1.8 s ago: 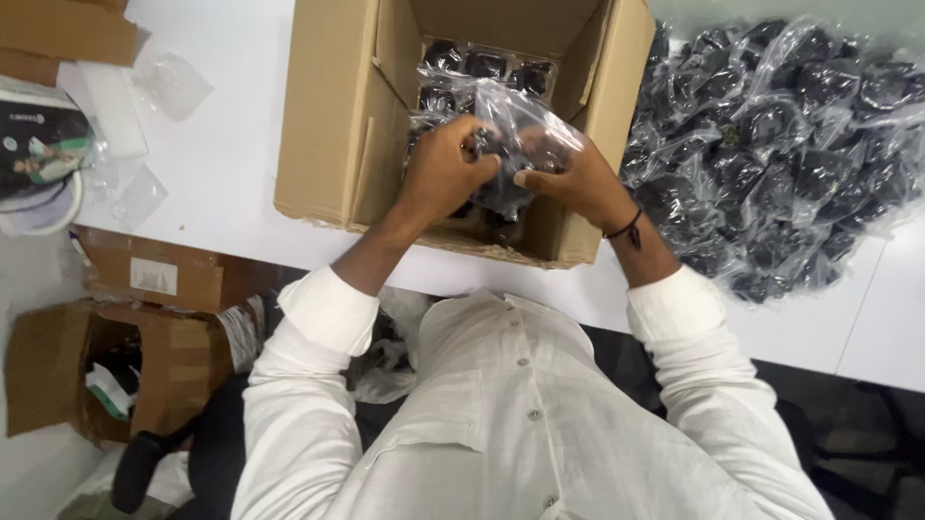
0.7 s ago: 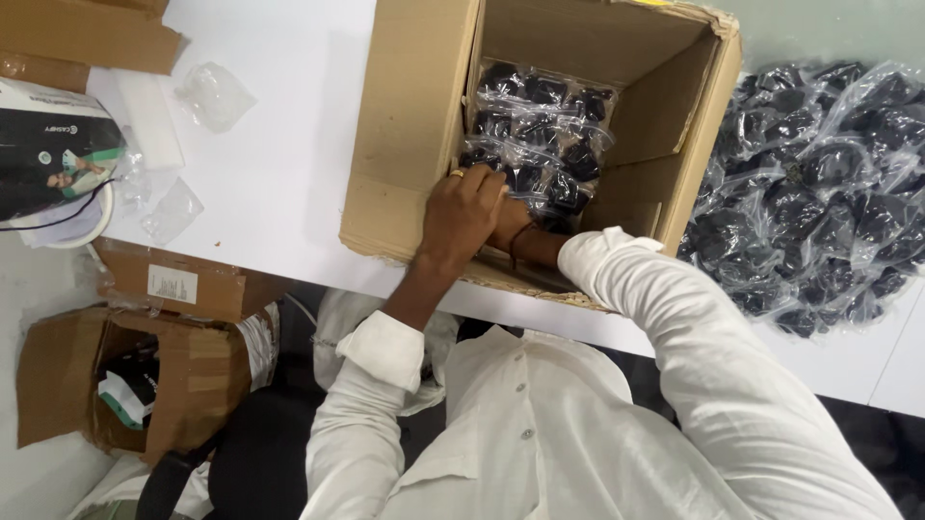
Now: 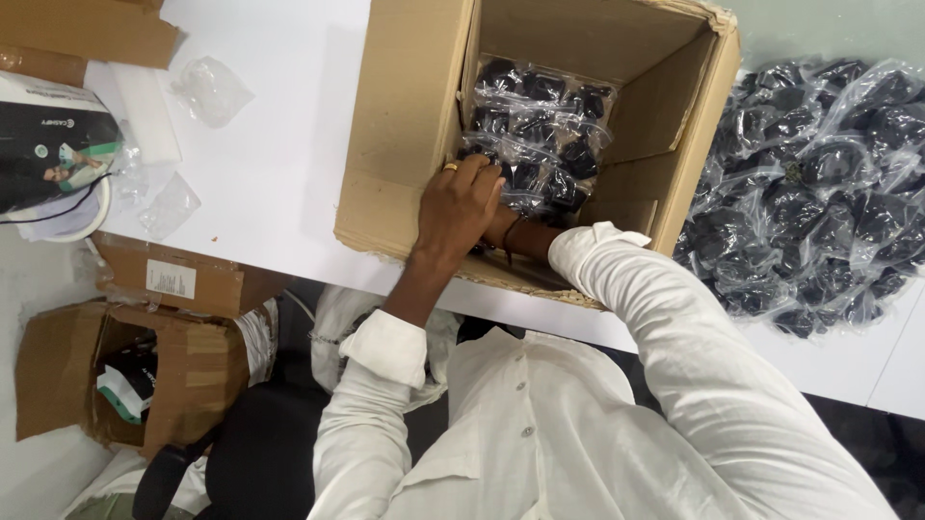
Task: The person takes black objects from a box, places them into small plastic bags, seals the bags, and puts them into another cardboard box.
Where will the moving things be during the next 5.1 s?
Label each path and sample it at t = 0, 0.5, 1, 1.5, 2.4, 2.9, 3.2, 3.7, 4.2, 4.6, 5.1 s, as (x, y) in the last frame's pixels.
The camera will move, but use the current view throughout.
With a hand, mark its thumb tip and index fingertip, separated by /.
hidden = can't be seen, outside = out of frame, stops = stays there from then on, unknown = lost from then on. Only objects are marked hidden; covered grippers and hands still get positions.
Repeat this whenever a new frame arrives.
black plastic mount: hidden hidden hidden (769, 215) (791, 309) (853, 305) (904, 309) outside outside stops
clear zip bag: hidden hidden hidden (769, 212) (810, 324) (882, 322) outside outside stops
left hand: (500, 183)/(496, 171) (499, 186)/(496, 174) (467, 246)/(466, 230) (653, 320)/(659, 310) (791, 326)/(782, 290) (844, 308)/(836, 298) (906, 321)/(878, 299) outside outside outside outside
right hand: (465, 212)/(462, 206) (452, 174)/(449, 162) (548, 282)/(543, 275) (755, 217)/(780, 215) (831, 311)/(810, 310) outside outside outside outside outside outside

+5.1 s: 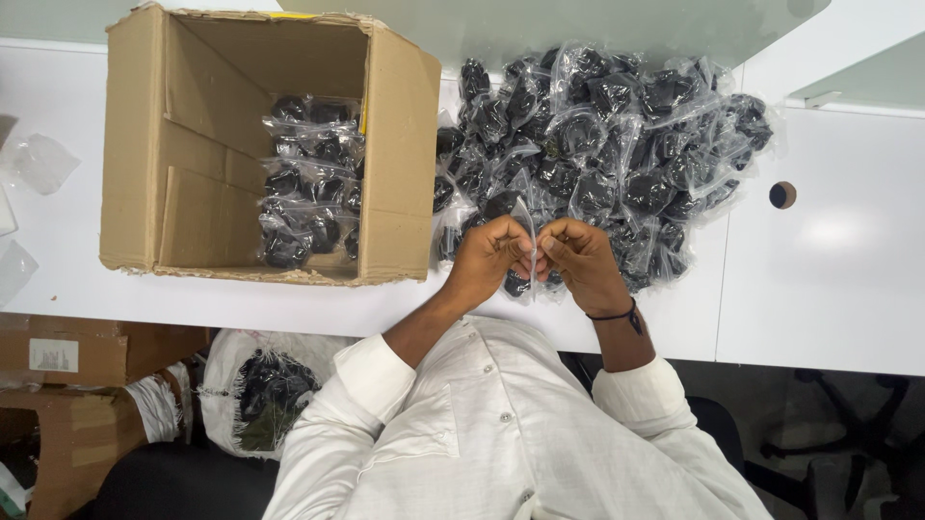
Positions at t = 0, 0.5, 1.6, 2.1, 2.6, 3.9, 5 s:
black plastic mount: (502, 208) (502, 208) (506, 213) (531, 225) (518, 227) hidden (537, 218)
clear zip bag: (520, 220) (521, 220) (523, 236) (533, 213) (522, 223) (497, 212) (545, 213)
left hand: (528, 242)/(528, 248) (530, 240)/(529, 246) (513, 245)/(505, 248) (497, 232)/(489, 232) (485, 215)/(476, 212) (534, 245)/(533, 235) (527, 215)/(511, 214)
right hand: (549, 238)/(540, 242) (552, 238)/(540, 242) (558, 232)/(551, 243) (575, 219)/(578, 222) (560, 227)/(565, 225) (519, 234)/(520, 214) (566, 219)/(531, 199)

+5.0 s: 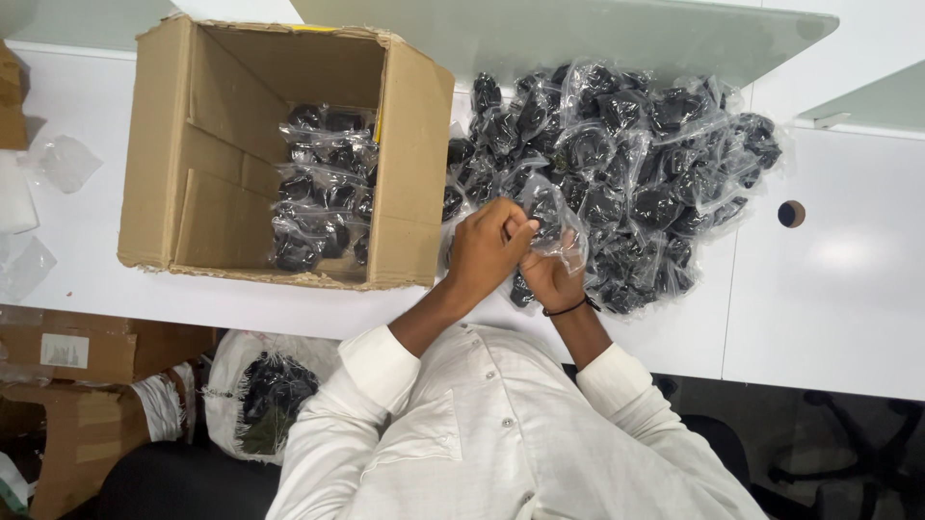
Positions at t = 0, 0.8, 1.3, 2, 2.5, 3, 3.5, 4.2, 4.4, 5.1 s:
black plastic mount: (543, 227) (592, 231) (591, 239) (539, 258) (529, 239) (543, 232) (532, 251) (519, 239) (520, 240) (526, 247)
clear zip bag: (551, 221) (526, 164) (534, 196) (509, 198) stops
left hand: (534, 223)/(518, 221) (483, 182)/(484, 185) (529, 236)/(512, 220) (523, 266)/(529, 247) (519, 256)/(514, 245) (514, 243)/(512, 231) (526, 271)/(522, 213) (514, 248)/(507, 211) (518, 251)/(511, 214) (525, 257)/(525, 219)
right hand: (572, 229)/(538, 209) (622, 228)/(599, 211) (628, 225)/(601, 218) (565, 224)/(551, 225) (565, 241)/(527, 237) (556, 239)/(550, 213) (540, 269)/(552, 229) (563, 238)/(569, 226) (554, 244)/(560, 232) (555, 248)/(560, 235)

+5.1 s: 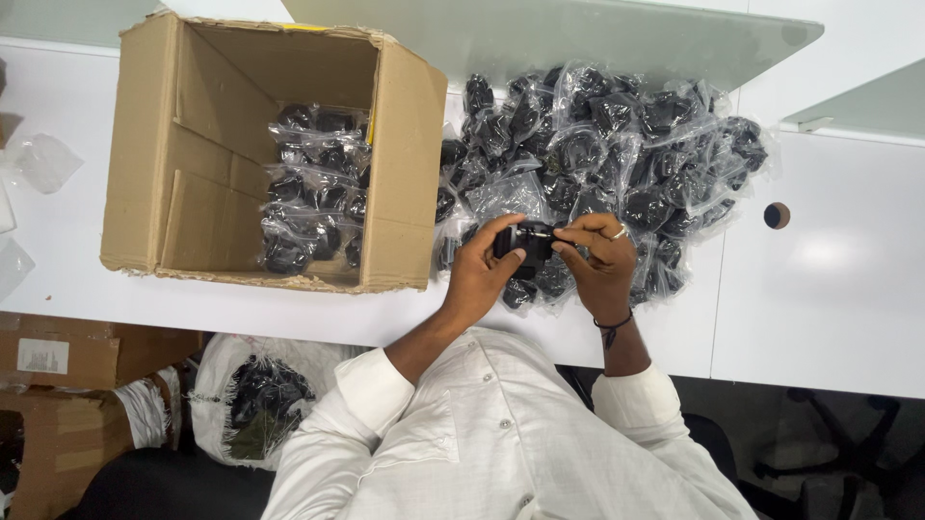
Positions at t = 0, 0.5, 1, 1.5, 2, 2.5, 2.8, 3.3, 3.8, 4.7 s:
right hand: (552, 246)/(557, 233) (554, 249)/(567, 223) (554, 241)/(566, 230) (571, 248)/(572, 229) (557, 245)/(567, 232) (562, 238)/(566, 232) (558, 242)/(571, 232) (561, 243)/(569, 232) (567, 247)/(574, 236) (578, 234)/(574, 246)

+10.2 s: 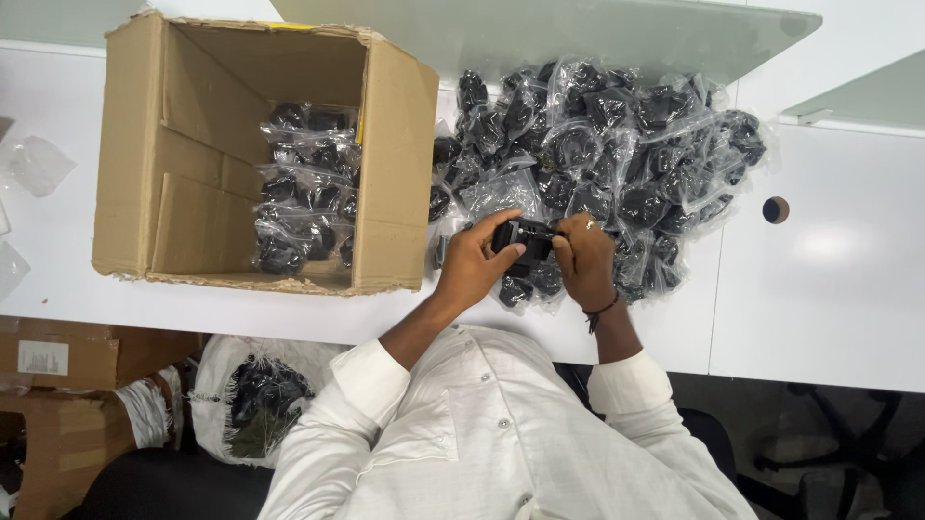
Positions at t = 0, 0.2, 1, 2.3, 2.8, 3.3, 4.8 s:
black plastic mount: (522, 243) (516, 232) (553, 204) (544, 248) (536, 241) (550, 235) (542, 214)
clear zip bag: (502, 194) (502, 194) (496, 201) (503, 217) (505, 183) (516, 179) (537, 215)
left hand: (520, 250)/(518, 212) (517, 244)/(507, 201) (484, 241)/(488, 218) (478, 224)/(493, 216) (504, 237)/(526, 214) (508, 235)/(529, 212) (518, 227)/(516, 222)
right hand: (558, 236)/(560, 236) (570, 230)/(548, 239) (559, 211)/(555, 207) (547, 266)/(548, 242) (542, 243)/(535, 232) (560, 229)/(561, 219) (570, 213)/(571, 215)

